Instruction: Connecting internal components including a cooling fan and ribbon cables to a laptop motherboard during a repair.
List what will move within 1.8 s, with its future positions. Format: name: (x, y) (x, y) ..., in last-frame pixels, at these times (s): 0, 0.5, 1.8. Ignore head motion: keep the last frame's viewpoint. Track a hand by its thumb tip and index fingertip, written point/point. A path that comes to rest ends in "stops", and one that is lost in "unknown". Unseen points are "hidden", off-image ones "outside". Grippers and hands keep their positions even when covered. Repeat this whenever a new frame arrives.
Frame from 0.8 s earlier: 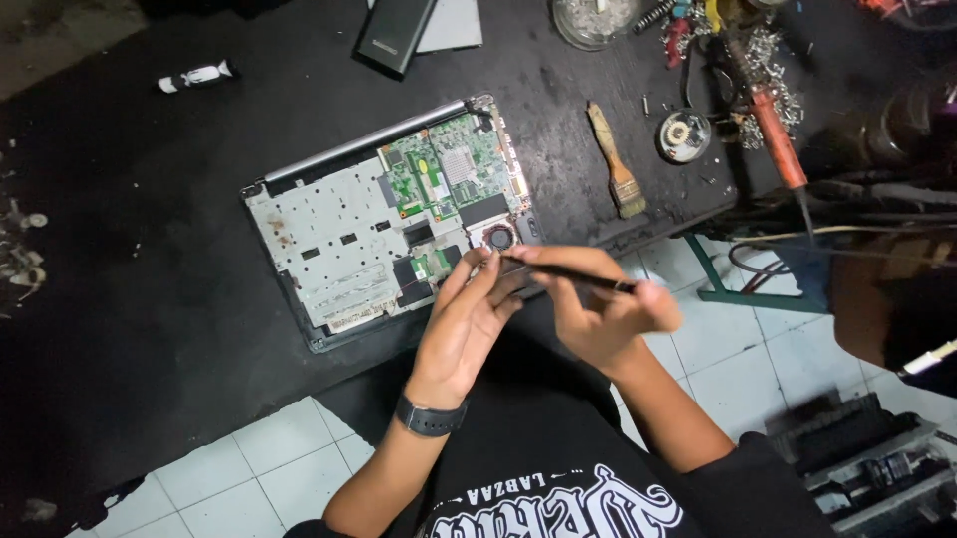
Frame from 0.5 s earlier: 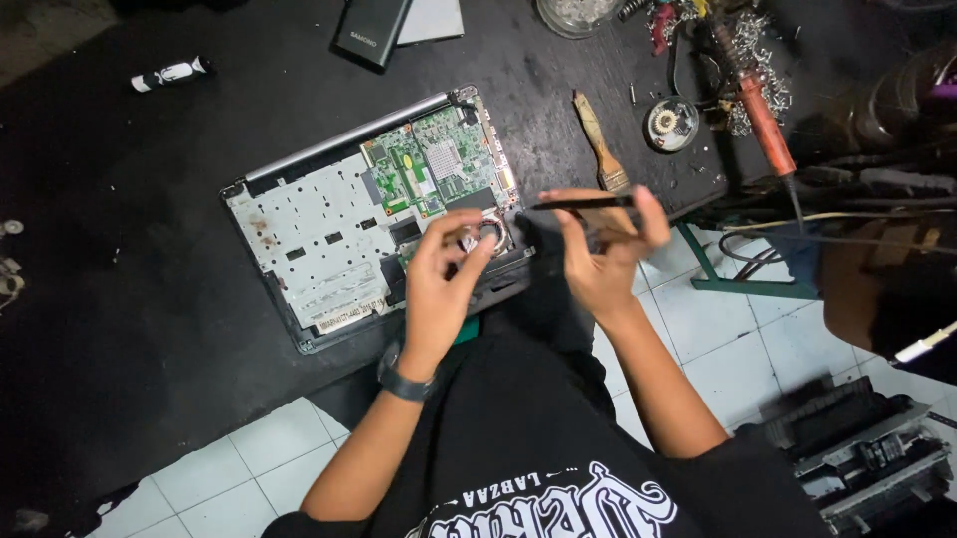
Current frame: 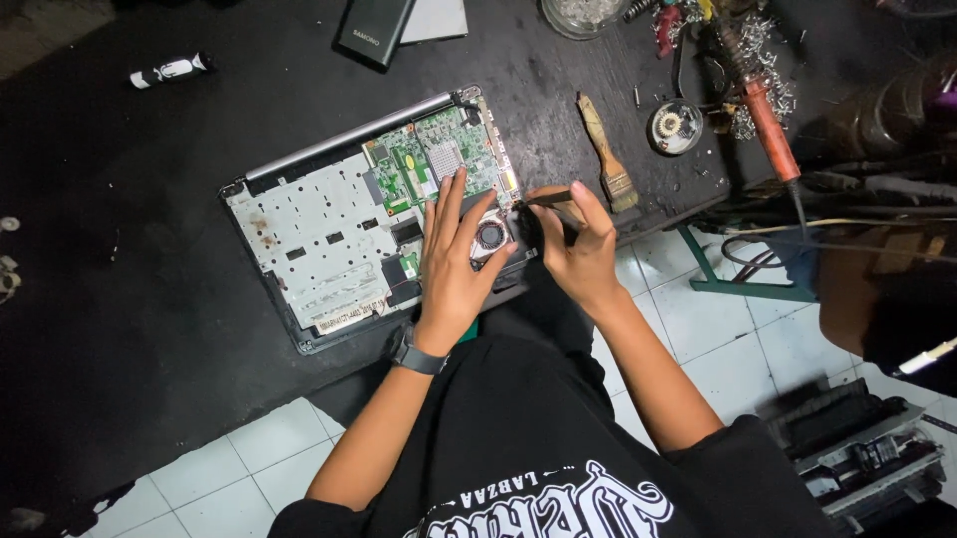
black precision screwdriver: (547, 199) (524, 211) (545, 204)
left hand: (516, 242)/(495, 193) (526, 251)/(498, 193) outside
right hand: (540, 207)/(577, 177) (519, 210)/(531, 192) (530, 217)/(564, 190)

